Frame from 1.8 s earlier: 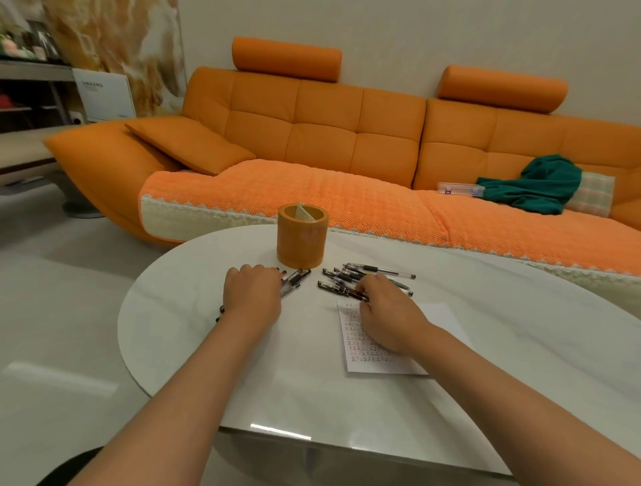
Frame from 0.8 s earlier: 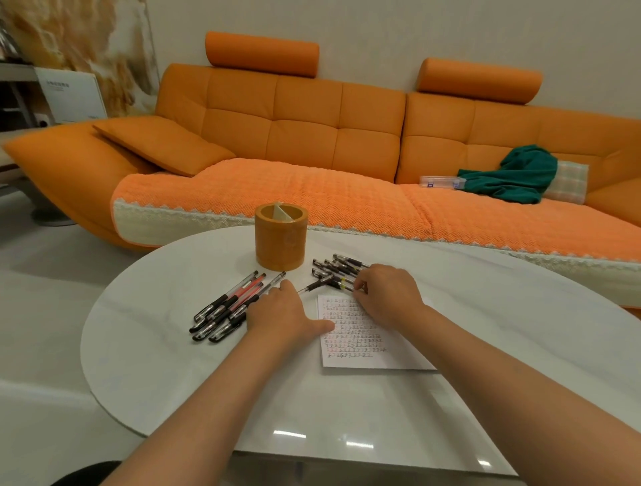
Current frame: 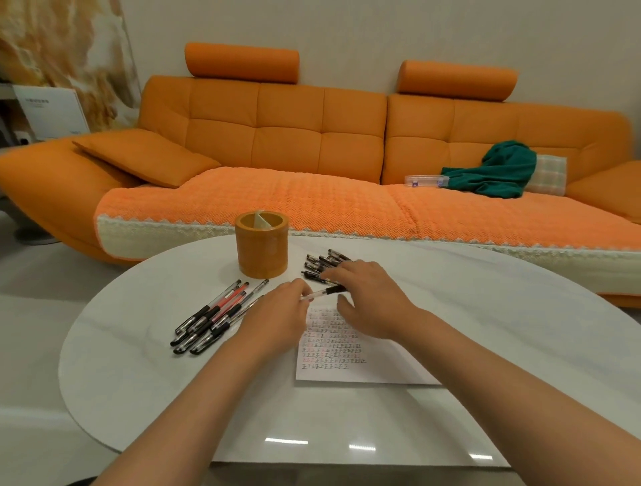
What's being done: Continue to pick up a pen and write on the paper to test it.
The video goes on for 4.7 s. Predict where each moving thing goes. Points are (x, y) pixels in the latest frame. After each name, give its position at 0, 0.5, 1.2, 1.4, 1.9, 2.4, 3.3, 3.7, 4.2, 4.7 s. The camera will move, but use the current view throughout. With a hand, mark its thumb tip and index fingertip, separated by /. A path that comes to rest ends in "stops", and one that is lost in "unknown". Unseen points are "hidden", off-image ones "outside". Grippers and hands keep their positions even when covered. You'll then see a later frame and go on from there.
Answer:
clear gel pen with black grip: (312, 296) (346, 294) (356, 302) (368, 312) (380, 313) (383, 308) (401, 326) (401, 341) (402, 349) (404, 350)
clear pen cap with black clip: hidden hidden hidden (343, 304) (338, 306) (321, 319) (327, 333) stops
left hand: (308, 294)/(311, 294) (326, 292)/(328, 291) (344, 293)/(347, 292) (344, 310)/(347, 300) (343, 308)/(345, 304) (319, 316)/(324, 310) (351, 339)/(340, 308) (357, 353)/(340, 309) stops
right hand: (337, 294)/(321, 273) (361, 298)/(360, 280) (352, 299)/(348, 302) (347, 314)/(351, 307) (346, 306)/(341, 309) (376, 304)/(351, 309) (367, 342)/(370, 345) (365, 359)/(375, 357) stops

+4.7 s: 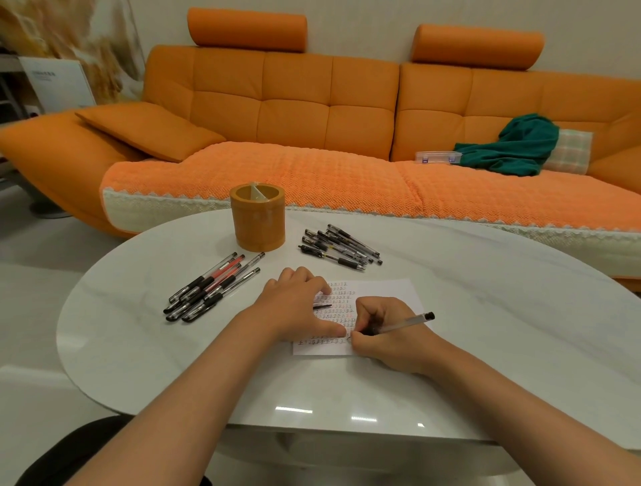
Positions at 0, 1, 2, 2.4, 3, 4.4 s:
clear gel pen with black grip: (395, 325) (394, 323) (393, 305) (393, 319) (395, 322) (401, 292)
left hand: (347, 327)/(333, 284) (348, 329)/(333, 286) (349, 328)/(334, 285) (348, 328)/(332, 285) (347, 328)/(333, 285) (333, 307)/(331, 281)
right hand: (353, 335)/(364, 335) (354, 339)/(367, 338) (361, 330)/(361, 327) (354, 332)/(362, 335) (355, 336)/(366, 338) (376, 288)/(358, 278)

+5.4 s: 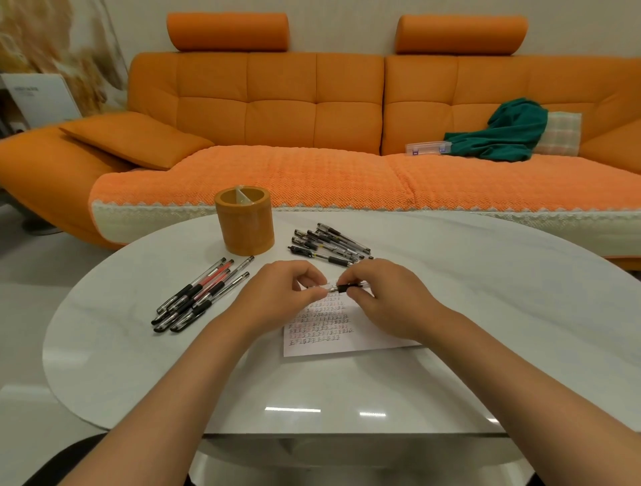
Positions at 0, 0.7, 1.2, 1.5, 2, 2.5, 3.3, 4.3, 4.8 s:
clear gel pen with black grip: (361, 287) (370, 292) (340, 286) (314, 273) (305, 255) (307, 258) (311, 261) stops
dark-barreled gel pen: (210, 303) (210, 303) (210, 303) (213, 302) (216, 301) (284, 276) (343, 283) (372, 293) (364, 305)
clear pen cap with black clip: (327, 290) (341, 303) (320, 284) (287, 269) hidden hidden hidden hidden hidden
clear pen cap with black clip: hidden hidden hidden hidden hidden hidden (311, 285) (323, 298) (315, 302)
left hand: (328, 289)/(327, 282) (343, 308)/(334, 305) (319, 278)/(314, 277) (262, 270)/(261, 260) (232, 280)/(245, 280) (294, 271)/(303, 266) (330, 287)/(334, 278) (320, 293)/(318, 291) (333, 310)/(329, 285)
right hand: (346, 285)/(335, 285) (319, 318)/(360, 313) (328, 297)/(326, 281) (335, 277)/(321, 269) (320, 254)/(314, 254) (304, 276)/(294, 259) (340, 287)/(333, 271) (355, 285)/(344, 274) (358, 291)/(338, 275)

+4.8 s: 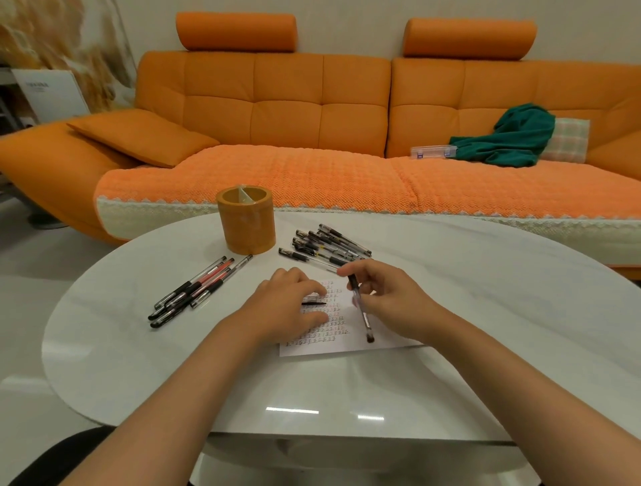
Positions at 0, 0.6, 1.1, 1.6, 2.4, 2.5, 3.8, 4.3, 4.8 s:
dark-barreled gel pen: (362, 308) (378, 305) (375, 313) (379, 314) (380, 317) (380, 317) (369, 296) (369, 300) (406, 317)
clear pen cap with black clip: (314, 303) (312, 305) (312, 304) (313, 304) (313, 304) (312, 304) (320, 303) (346, 303) (369, 323)
left hand: (331, 311)/(329, 286) (335, 322)/(325, 287) (334, 323)/(325, 286) (336, 325)/(325, 287) (336, 325)/(324, 288) (335, 324)/(324, 288) (324, 302)/(324, 295) (350, 302)/(340, 300) (372, 320)/(367, 326)
right hand: (357, 294)/(338, 277) (350, 329)/(349, 328) (341, 333)/(349, 334) (345, 333)/(354, 333) (344, 335)/(352, 336) (344, 336)/(353, 337) (357, 294)/(343, 291) (334, 316)/(360, 316) (361, 327)/(403, 331)

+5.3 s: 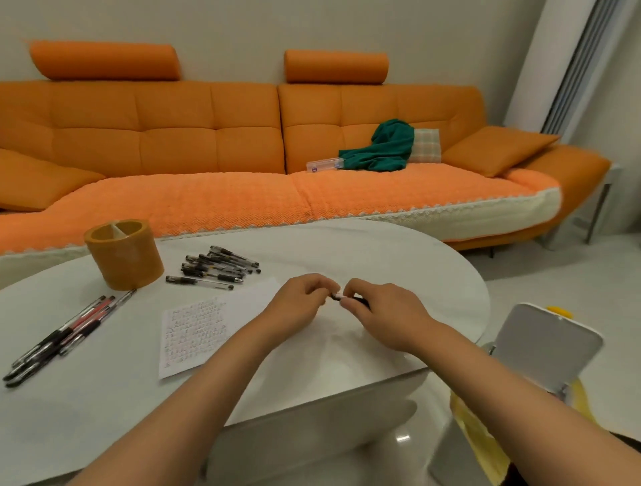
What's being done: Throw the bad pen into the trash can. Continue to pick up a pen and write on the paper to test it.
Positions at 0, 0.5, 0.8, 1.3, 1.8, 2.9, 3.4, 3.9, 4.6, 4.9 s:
dark-barreled gel pen: (361, 301) (535, 344) (537, 399) (545, 414) hidden hidden hidden hidden hidden hidden
clear gel pen with black grip: (97, 323) (97, 323) (97, 323) (97, 323) (97, 323) (87, 332) (99, 308) (198, 302) (247, 299) (251, 300)
clear pen cap with black clip: (335, 297) (516, 304) hidden hidden hidden hidden hidden hidden hidden hidden
clear pen cap with black clip: hidden hidden hidden hidden hidden hidden (73, 318) (178, 309) (204, 309) (207, 311)
left hand: (325, 290)/(342, 293) (464, 308)/(456, 294) (464, 309)/(457, 294) (460, 311)/(453, 295) (293, 294)/(292, 281) (73, 341)/(73, 325) (77, 310)/(86, 304) (175, 300)/(176, 297) (207, 302)/(208, 302) (203, 307)/(202, 307)
right hand: (341, 297)/(346, 303) (509, 311)/(518, 324) (509, 359)/(526, 376) (512, 309)/(520, 329) (317, 270)/(314, 277) (101, 318)/(89, 313) (98, 306)/(97, 303) (188, 307)/(187, 306) (206, 305)/(210, 305) (230, 295)/(215, 283)

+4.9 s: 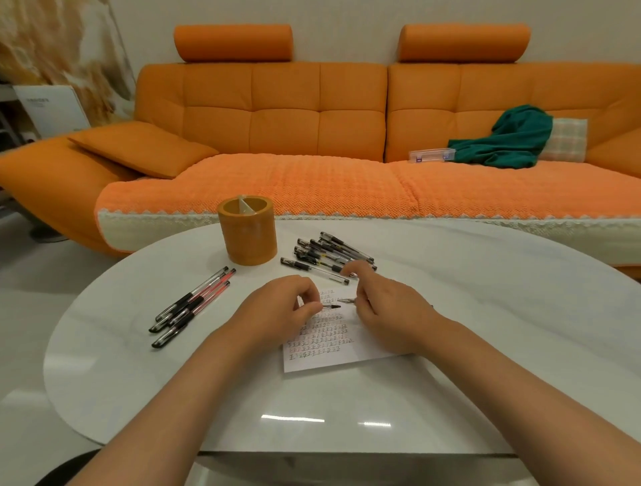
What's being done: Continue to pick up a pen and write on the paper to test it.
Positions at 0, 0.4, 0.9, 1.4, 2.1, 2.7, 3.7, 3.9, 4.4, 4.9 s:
clear gel pen with black grip: (376, 304) (372, 297) (380, 301) (382, 322) (382, 331) (382, 332) (389, 311) (371, 303) (368, 303) (364, 304)
left hand: (323, 301)/(322, 301) (339, 318)/(331, 296) (340, 324)/(331, 293) (340, 332)/(331, 294) (341, 334)/(330, 295) (340, 334)/(329, 296) (340, 333)/(329, 298) (332, 314)/(329, 293) (319, 302)/(324, 294) (340, 303)/(340, 320)
right hand: (354, 294)/(339, 277) (383, 287)/(346, 258) (353, 319)/(344, 318) (347, 340)/(350, 341) (345, 344)/(356, 344) (344, 347)/(355, 346) (354, 313)/(350, 310) (369, 293)/(344, 283) (356, 303)/(345, 300) (334, 316)/(344, 316)

